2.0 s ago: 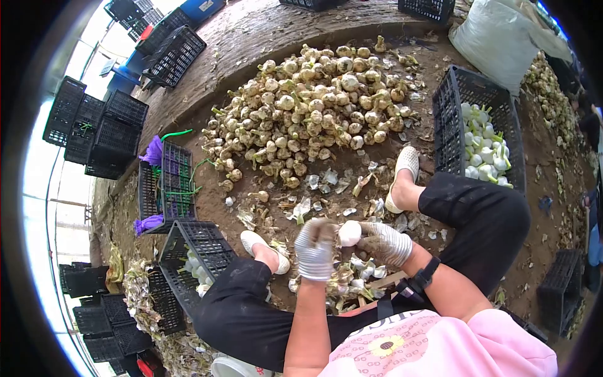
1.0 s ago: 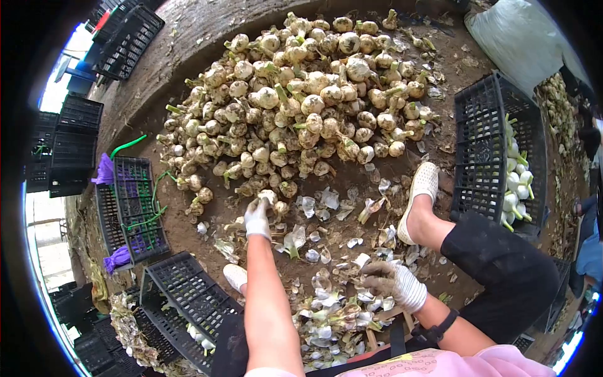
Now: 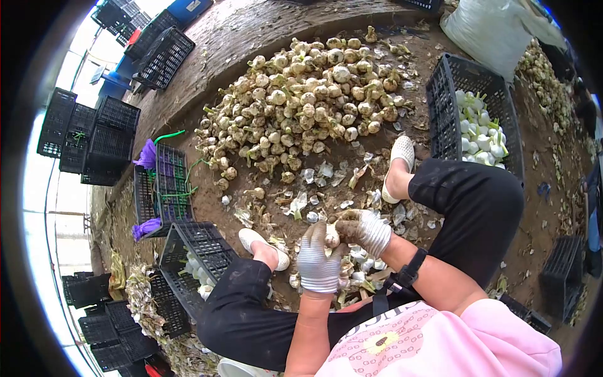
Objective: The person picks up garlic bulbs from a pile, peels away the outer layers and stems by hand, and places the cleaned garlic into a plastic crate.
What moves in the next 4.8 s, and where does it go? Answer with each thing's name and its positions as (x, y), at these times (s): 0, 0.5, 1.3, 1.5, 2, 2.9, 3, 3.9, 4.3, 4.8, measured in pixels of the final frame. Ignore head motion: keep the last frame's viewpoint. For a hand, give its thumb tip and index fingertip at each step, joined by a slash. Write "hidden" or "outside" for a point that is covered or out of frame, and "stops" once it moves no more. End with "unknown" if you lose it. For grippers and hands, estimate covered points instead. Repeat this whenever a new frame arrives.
garlic bulb: (331, 237) (318, 243) (312, 239) (324, 232) (335, 241) (334, 233) (342, 226) (363, 210) (433, 166) hidden
left hand: (340, 246)/(321, 225) (293, 234)/(318, 231) (308, 256)/(294, 222) (331, 248)/(310, 225) (325, 245)/(321, 245) (280, 246)/(281, 244) (260, 250)/(259, 251) (322, 220)/(311, 208) (318, 214)/(321, 219) (279, 176)/(265, 164)
right hand: (337, 223)/(335, 222) (333, 239)/(328, 233) (323, 251)/(317, 234) (329, 240)/(326, 227) (338, 249)/(341, 238) (340, 237)/(326, 227) (349, 231)/(332, 225) (382, 221)/(348, 214) (428, 176)/(407, 179) (347, 203)/(343, 209)

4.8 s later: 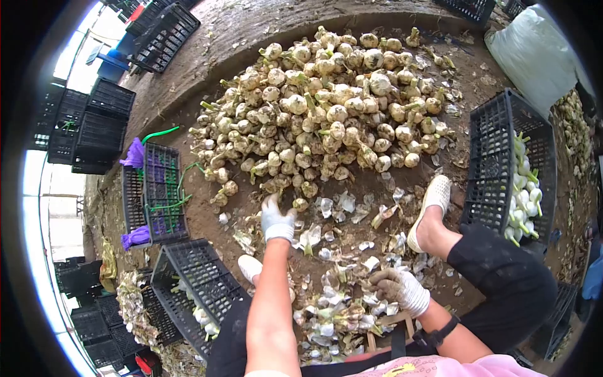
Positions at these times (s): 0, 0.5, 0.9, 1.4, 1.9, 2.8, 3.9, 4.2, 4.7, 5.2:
garlic bulb: hidden (281, 194) (366, 295) (371, 325) (365, 326) (311, 344) (347, 328) (363, 331) (382, 318) (518, 292)
left hand: (292, 212)/(275, 195) (283, 199)/(273, 196) (373, 306)/(352, 282) (371, 335)/(367, 330) (364, 336)/(362, 335) (279, 343)/(298, 323) (325, 328)/(324, 325) (268, 336)/(275, 331) (360, 322)/(355, 315) (350, 300)/(337, 290)
right hand: (382, 281)/(373, 283) (374, 276)/(370, 273) (383, 291)/(378, 282) (382, 313)/(376, 302) (372, 311)/(367, 303) (383, 316)/(377, 301) (357, 342)/(347, 320) (372, 347)/(355, 327) (394, 338)/(372, 324) (488, 321)/(471, 295)

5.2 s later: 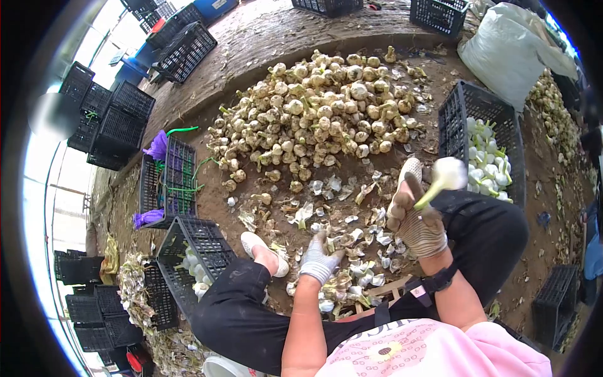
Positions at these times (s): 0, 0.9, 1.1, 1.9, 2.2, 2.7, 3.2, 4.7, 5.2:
garlic bulb: hidden (275, 157) (302, 168) (337, 249) (330, 253) (319, 256) (323, 246) (348, 235) hidden
left hand: (332, 247)/(322, 238) (280, 154)/(273, 152) (304, 167)/(297, 158) (342, 258)/(333, 235) (338, 259)/(325, 238) (305, 241)/(315, 243) (312, 249)/(319, 232) (316, 250)/(317, 248) (311, 222)/(302, 216)
right hand: (431, 202)/(408, 183) (350, 218)/(348, 217) (356, 219)/(349, 214) (340, 235)/(338, 235) (337, 244)/(333, 240) (331, 260)/(329, 252) (337, 246)/(333, 238) (360, 233)/(345, 228) (365, 217)/(353, 220)

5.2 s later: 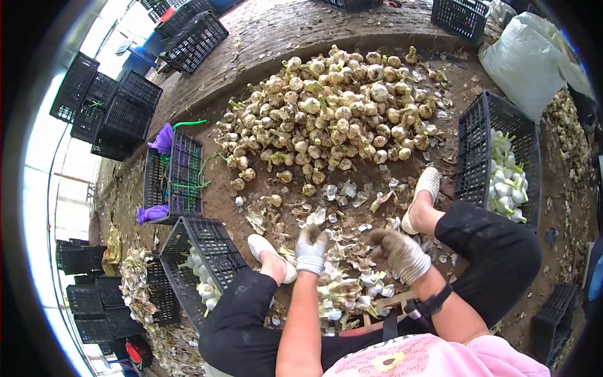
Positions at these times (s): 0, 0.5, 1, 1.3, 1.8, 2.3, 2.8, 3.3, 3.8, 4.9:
garlic bulb: hidden (298, 139) (349, 235) (349, 269) (348, 278) (348, 275) (342, 273) (352, 274) (358, 277) hidden
left hand: (326, 233)/(316, 226) (307, 150)/(303, 138) (350, 239)/(340, 227) (357, 280)/(342, 258) (356, 286)/(344, 269) (361, 281)/(343, 257) (326, 288)/(325, 253) (339, 272)/(337, 271) (279, 282)/(281, 276) (308, 162)/(299, 149)
right hand: (386, 237)/(373, 237) (372, 229)/(366, 229) (361, 239)/(360, 232) (362, 257)/(356, 253) (357, 266)/(352, 262) (358, 273)/(356, 263) (349, 291)/(342, 265) (352, 284)/(350, 267) (365, 283)/(350, 269) (372, 234)/(368, 232)

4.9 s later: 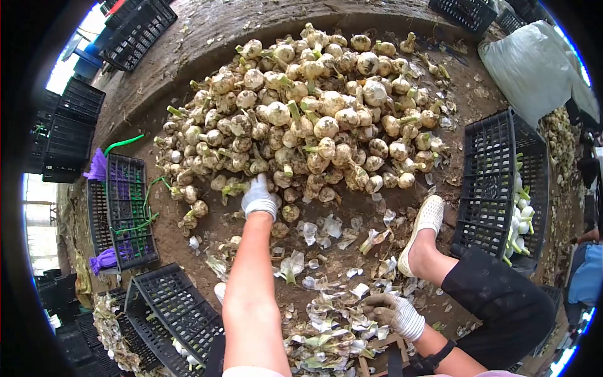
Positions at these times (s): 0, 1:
garlic bulb: (256, 182) outside
left hand: (275, 196)/(262, 177) outside
right hand: (375, 310)/(368, 303) (374, 370)/(368, 361)

